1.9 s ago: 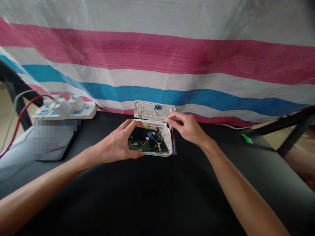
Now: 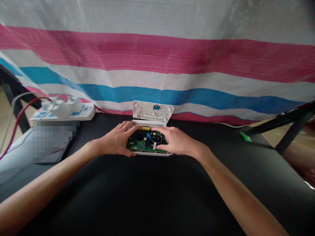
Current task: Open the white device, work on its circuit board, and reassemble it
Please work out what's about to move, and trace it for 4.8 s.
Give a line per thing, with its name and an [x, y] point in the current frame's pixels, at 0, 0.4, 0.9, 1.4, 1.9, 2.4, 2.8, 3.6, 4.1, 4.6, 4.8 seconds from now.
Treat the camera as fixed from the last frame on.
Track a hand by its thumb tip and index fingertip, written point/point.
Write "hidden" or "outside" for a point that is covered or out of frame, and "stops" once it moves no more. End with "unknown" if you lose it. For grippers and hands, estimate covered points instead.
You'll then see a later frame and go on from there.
white device base: [150, 140] [150, 140] [149, 139] [149, 139] [149, 139] [150, 139] [150, 140] [150, 139] [150, 140] [151, 145] [150, 148]
left hand: [134, 154]/[143, 127] [134, 154]/[142, 127] [134, 154]/[143, 128] [134, 154]/[143, 128] [134, 154]/[143, 128] [134, 153]/[142, 128] [134, 153]/[141, 130] [133, 153]/[140, 132] [135, 155]/[141, 130] [147, 138]/[148, 137] [147, 134]/[148, 131]
right hand: [158, 146]/[150, 130] [165, 130]/[161, 120] [154, 148]/[147, 130] [153, 149]/[149, 134] [153, 148]/[155, 134] [155, 148]/[157, 133] [154, 147]/[156, 133] [154, 148]/[155, 135] [153, 148]/[153, 136] [157, 136]/[154, 138] [155, 133]/[154, 134]

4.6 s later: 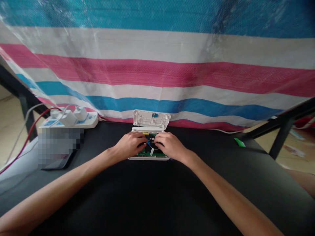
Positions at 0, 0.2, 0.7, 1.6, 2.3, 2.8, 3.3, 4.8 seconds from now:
white device cover: [152, 119] [152, 119] [151, 118] [150, 122] [147, 127] [147, 127] [148, 126] [149, 128]
blue cable connector: [149, 144] [149, 144] [149, 144] [149, 144] [147, 141] [158, 129] [157, 126] [154, 121]
left hand: [146, 144]/[148, 143] [146, 140]/[147, 137] [147, 132]/[147, 134] [147, 118]/[150, 111] [146, 123]/[149, 116] stops
right hand: [156, 142]/[153, 144] [154, 139]/[153, 140] [166, 118]/[168, 117] [165, 120]/[166, 122] [148, 144]/[149, 143] [158, 130]/[160, 133] [160, 127]/[158, 132] [159, 121]/[158, 122]

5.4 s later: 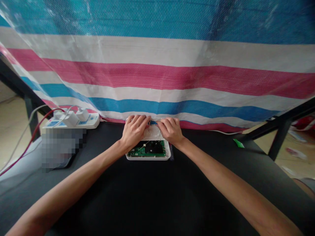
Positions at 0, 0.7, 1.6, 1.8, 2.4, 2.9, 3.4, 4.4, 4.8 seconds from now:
white device cover: [149, 129] [148, 130] [145, 139] [143, 142] [148, 147] [147, 147] [146, 148] [149, 146] [150, 139]
white device base: [148, 149] [148, 149] [148, 149] [148, 149] [147, 159] [147, 159] [146, 160] [149, 159] [149, 150]
left hand: [148, 123]/[151, 117] [147, 124]/[151, 118] [142, 150]/[148, 149] [143, 154]/[147, 153] [136, 159]/[146, 135] [135, 158]/[145, 136] [139, 153]/[144, 136] [149, 150]/[151, 135] [152, 143]/[151, 129]
right hand: [158, 124]/[156, 123] [157, 127]/[155, 125] [155, 157]/[149, 128] [154, 159]/[148, 130] [158, 162]/[153, 135] [155, 163]/[151, 136] [152, 154]/[152, 138] [162, 142]/[158, 138] [170, 132]/[172, 136]

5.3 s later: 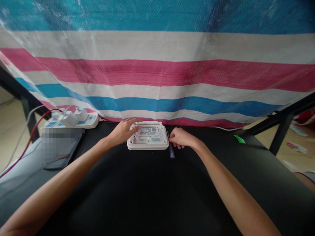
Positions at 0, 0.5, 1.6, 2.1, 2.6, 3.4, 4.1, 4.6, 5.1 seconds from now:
clear and red screwdriver: [171, 147] [172, 136] [151, 129] [149, 130] [147, 132] [151, 130] [153, 132] [148, 135] [133, 135]
left hand: [141, 125]/[142, 121] [149, 140]/[150, 131] [150, 138]/[150, 140] [145, 132]/[144, 138] [143, 133]/[145, 134] [147, 136]/[148, 138] [149, 137]/[149, 141] [144, 136]/[150, 135] [132, 134]/[132, 136]
right hand: [168, 141]/[172, 145] [170, 131]/[175, 135] [158, 129]/[159, 130] [157, 132]/[158, 133] [153, 135]/[152, 136] [158, 129]/[159, 132] [159, 127]/[159, 127] [152, 136]/[155, 144] [160, 124]/[159, 132]

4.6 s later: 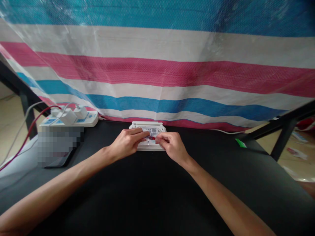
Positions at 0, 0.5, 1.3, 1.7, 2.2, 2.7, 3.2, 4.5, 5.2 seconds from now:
clear and red screwdriver: [152, 138] [133, 135] [140, 136] [142, 134] [132, 151] [122, 156] [132, 153] [145, 137] [146, 136]
tiny screw: hidden hidden hidden [137, 157] [138, 159] [128, 165] [140, 161] hidden hidden
left hand: [145, 137]/[150, 135] [132, 134]/[132, 136] [139, 136]/[140, 138] [143, 134]/[143, 138] [130, 148]/[131, 151] [118, 152]/[121, 155] [129, 150]/[132, 153] [144, 137]/[144, 141] [144, 135]/[145, 138]
right hand: [153, 137]/[155, 145] [161, 125]/[160, 133] [150, 143]/[149, 138] [151, 140]/[152, 137] [152, 139]/[151, 140] [151, 144]/[149, 142] [151, 145]/[148, 142] [153, 135]/[155, 137] [152, 137]/[154, 138]

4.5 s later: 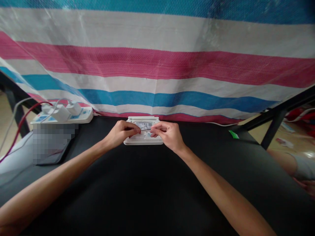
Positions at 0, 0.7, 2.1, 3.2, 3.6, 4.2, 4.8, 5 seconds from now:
clear and red screwdriver: [141, 130] [141, 130] [139, 126] [138, 122] [138, 128] [137, 125] [139, 132] [142, 130]
left hand: [140, 130]/[140, 134] [139, 129]/[141, 132] [140, 124]/[138, 122] [137, 121]/[134, 118] [138, 123]/[133, 120] [137, 116]/[132, 119] [141, 123]/[137, 124] [142, 125]/[143, 116]
right hand: [148, 128]/[151, 131] [147, 130]/[149, 131] [153, 127]/[153, 131] [154, 128]/[154, 127] [151, 131]/[150, 135] [144, 137]/[143, 138] [139, 143]/[142, 145] [138, 142]/[145, 146]

